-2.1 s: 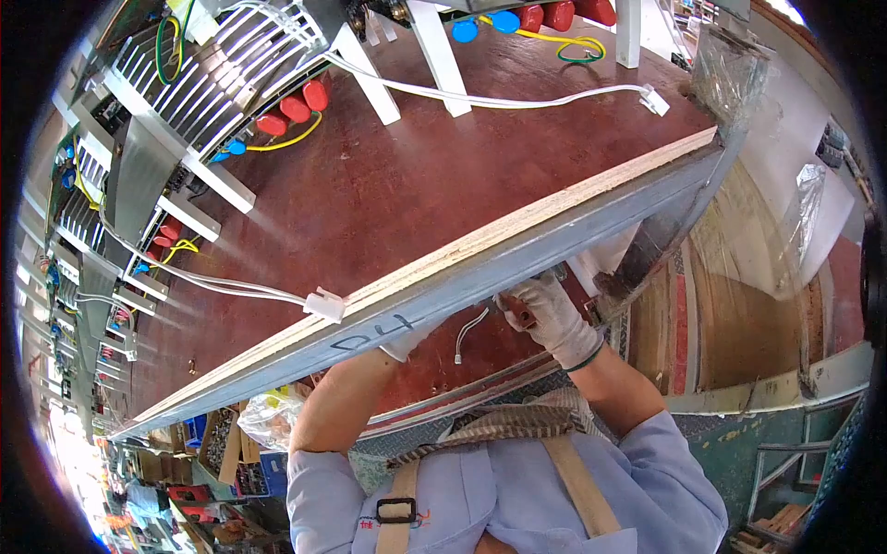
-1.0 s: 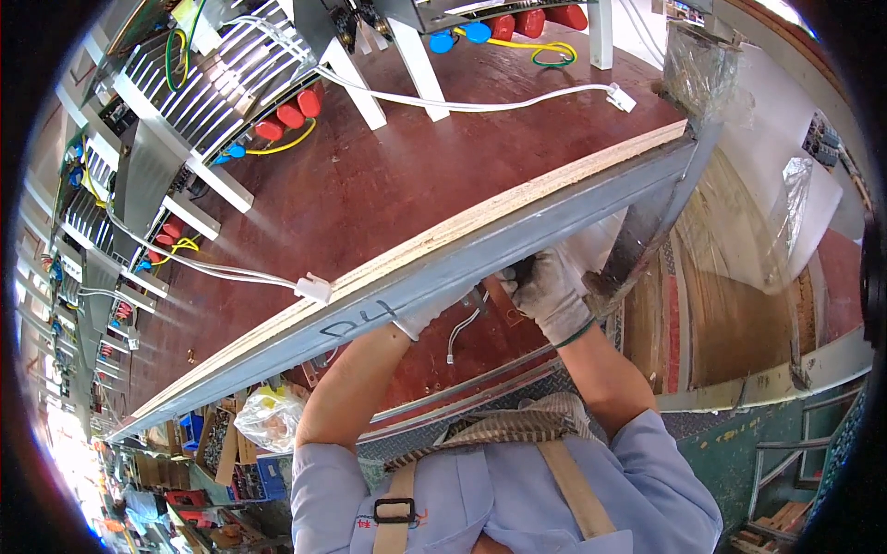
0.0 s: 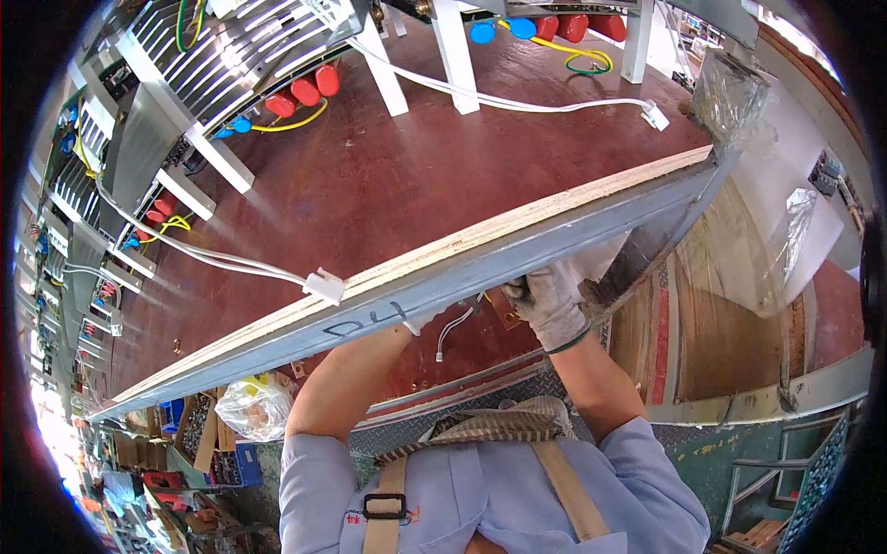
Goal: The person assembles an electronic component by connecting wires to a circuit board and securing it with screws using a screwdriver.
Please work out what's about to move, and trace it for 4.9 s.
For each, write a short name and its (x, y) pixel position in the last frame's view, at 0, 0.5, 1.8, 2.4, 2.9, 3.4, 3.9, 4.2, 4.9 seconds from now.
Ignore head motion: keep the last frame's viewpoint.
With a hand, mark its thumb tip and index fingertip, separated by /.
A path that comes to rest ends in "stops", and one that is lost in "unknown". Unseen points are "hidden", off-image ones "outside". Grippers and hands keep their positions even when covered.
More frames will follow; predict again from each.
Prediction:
flat copper bar: (503, 307) (506, 305) (509, 311) (489, 302) (503, 309) (507, 304) (506, 307) (518, 300) (577, 243)
left hand: (440, 231)/(447, 205) (479, 235)/(486, 207) (361, 377)/(359, 366) (493, 258)/(498, 238) (447, 247)/(449, 229) (441, 268)/(443, 253) (444, 309)/(446, 295) (419, 372)/(418, 362) (253, 398)/(250, 388)
right hand: (521, 236)/(513, 245) (525, 241)/(517, 246) (534, 242)/(529, 249) (501, 248)/(502, 244) (518, 251)/(516, 255) (526, 247)/(519, 253) (519, 247)/(516, 250) (531, 249)/(528, 241) (559, 205)/(538, 209)

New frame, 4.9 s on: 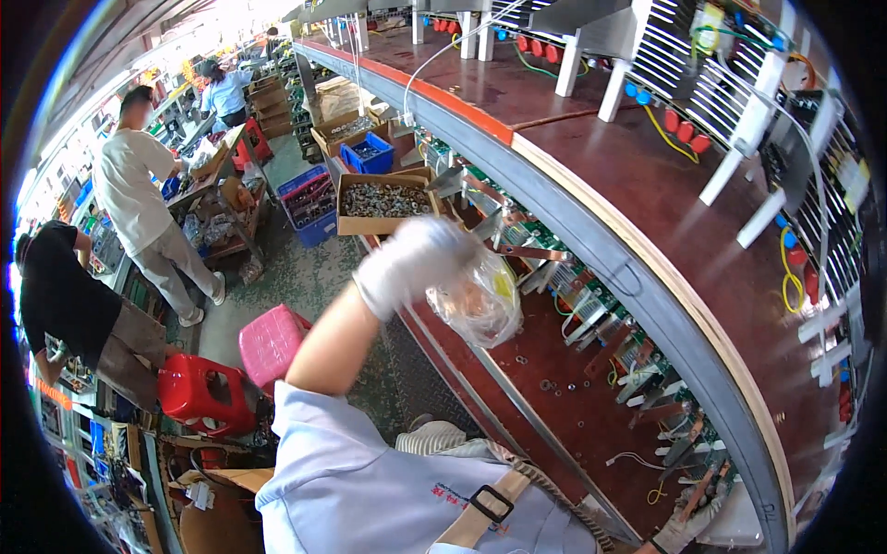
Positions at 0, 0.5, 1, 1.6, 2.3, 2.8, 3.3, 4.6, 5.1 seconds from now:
flat copper bar: (697, 494) (701, 499) (692, 498) (684, 498) (675, 497) (691, 500) hidden (652, 472) (660, 475)
left hand: (458, 269)/(463, 257) (369, 197)/(373, 197) (436, 229)/(449, 226) (587, 411)/(605, 407) (546, 429)/(563, 417) (407, 205)/(405, 199) (389, 182)/(389, 169) (705, 441)/(720, 435) (708, 449)/(716, 443)
right hand: (720, 470)/(713, 456) (724, 479)/(717, 465) (708, 498)/(707, 483) (694, 484)/(684, 470) (706, 489)/(697, 479) (710, 468)/(705, 447) (697, 483)/(688, 474) (693, 458)/(690, 456) (701, 461)/(698, 454)

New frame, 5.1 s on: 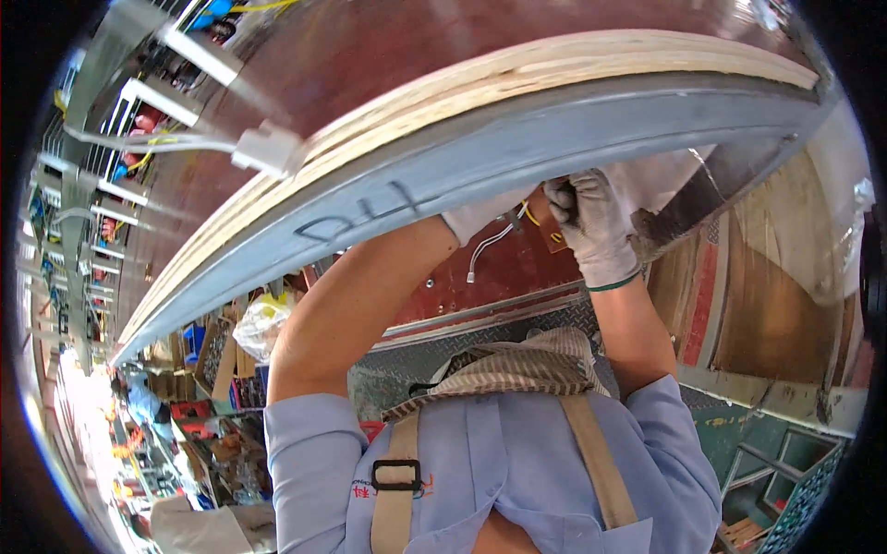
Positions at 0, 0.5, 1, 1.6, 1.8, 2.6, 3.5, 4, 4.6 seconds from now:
flat copper bar: (546, 222) (557, 224) (565, 227) (552, 239) (547, 234) (534, 226) stops
left hand: (544, 144)/(546, 128) (388, 329)/(390, 318) (385, 289)/(377, 278) (460, 291)/(459, 277) (506, 167)/(507, 152) (519, 143)/(528, 129) (516, 149)/(523, 129) (515, 153)/(516, 139) (514, 155)/(519, 139)
right hand: (564, 157)/(553, 158) (575, 155)/(566, 159) (590, 154)/(583, 169) (578, 166)/(575, 170) (562, 166)/(558, 166) (545, 162)/(541, 154) (544, 161)/(540, 158) (547, 162)/(545, 157) (549, 160)/(548, 153)

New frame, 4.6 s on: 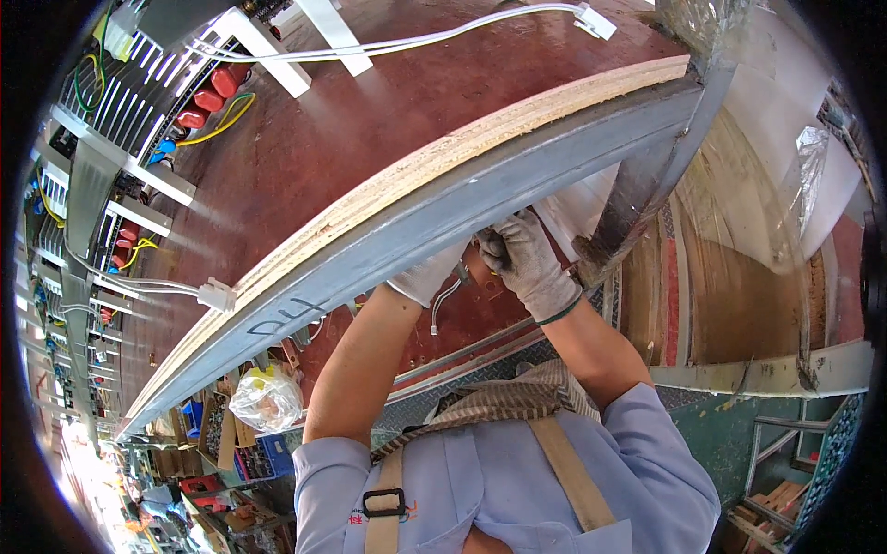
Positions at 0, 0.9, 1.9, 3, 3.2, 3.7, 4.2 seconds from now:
flat copper bar: (482, 271) (476, 271) (487, 272) (357, 295) (357, 295) hidden hidden
left hand: (458, 205)/(460, 189) (450, 208)/(450, 190) (458, 213)/(458, 198) (351, 429)/(347, 406) (327, 443)/(322, 423) (298, 444)/(293, 424) (227, 398)/(223, 381)
right hand: (485, 206)/(485, 199) (484, 211)/(480, 204) (496, 208)/(493, 207) (422, 294)/(411, 295) (424, 289)/(385, 296) (316, 328)/(306, 338) (267, 352)/(256, 352)

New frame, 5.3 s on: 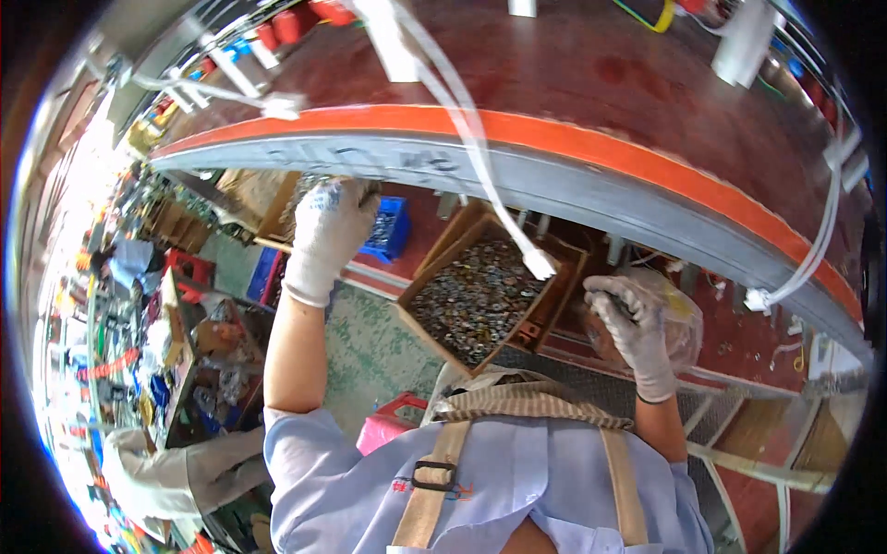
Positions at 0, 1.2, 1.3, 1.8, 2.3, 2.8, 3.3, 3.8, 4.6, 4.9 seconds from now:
left hand: (371, 192)/(365, 184) (468, 246)/(489, 216) (466, 239)/(479, 211) (475, 256)/(489, 236) (492, 248)/(500, 232) (558, 179)/(575, 163) (558, 131)/(576, 120) (482, 262)/(499, 254) (500, 209)/(501, 184) (493, 158)/(501, 146)
right hand: (602, 296)/(598, 284) (596, 263)/(586, 241) (599, 258)/(593, 234) (660, 316)/(676, 308) (522, 264)/(522, 248) (565, 266)/(552, 264) (567, 239)/(561, 225) (534, 210)/(546, 184) (520, 206)/(547, 175) (518, 215)/(541, 185)

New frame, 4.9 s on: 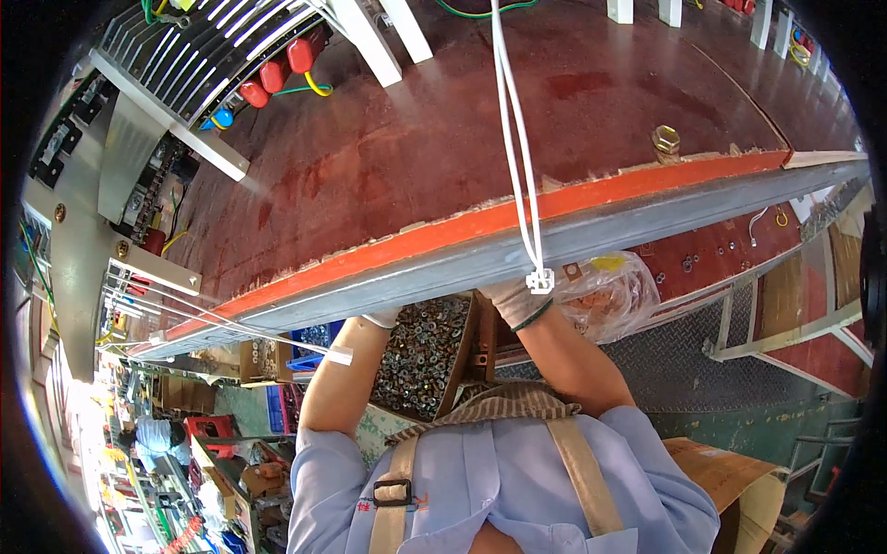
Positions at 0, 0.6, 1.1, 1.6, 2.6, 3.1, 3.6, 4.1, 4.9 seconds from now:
left hand: (399, 224)/(403, 207) (398, 201)/(424, 190) (400, 219)/(415, 198) (453, 188)/(457, 163) (444, 216)/(438, 191) (466, 212)/(465, 183) (464, 232)/(464, 202) (429, 299)/(431, 280) (455, 307)/(454, 291)
right hand: (452, 256)/(456, 219) (464, 229)/(459, 220) (464, 236)/(455, 228) (486, 205)/(475, 201) (464, 231)/(469, 218) (464, 235)/(466, 211) (466, 248)/(473, 216) (472, 248)/(481, 224) (466, 250)/(473, 223)

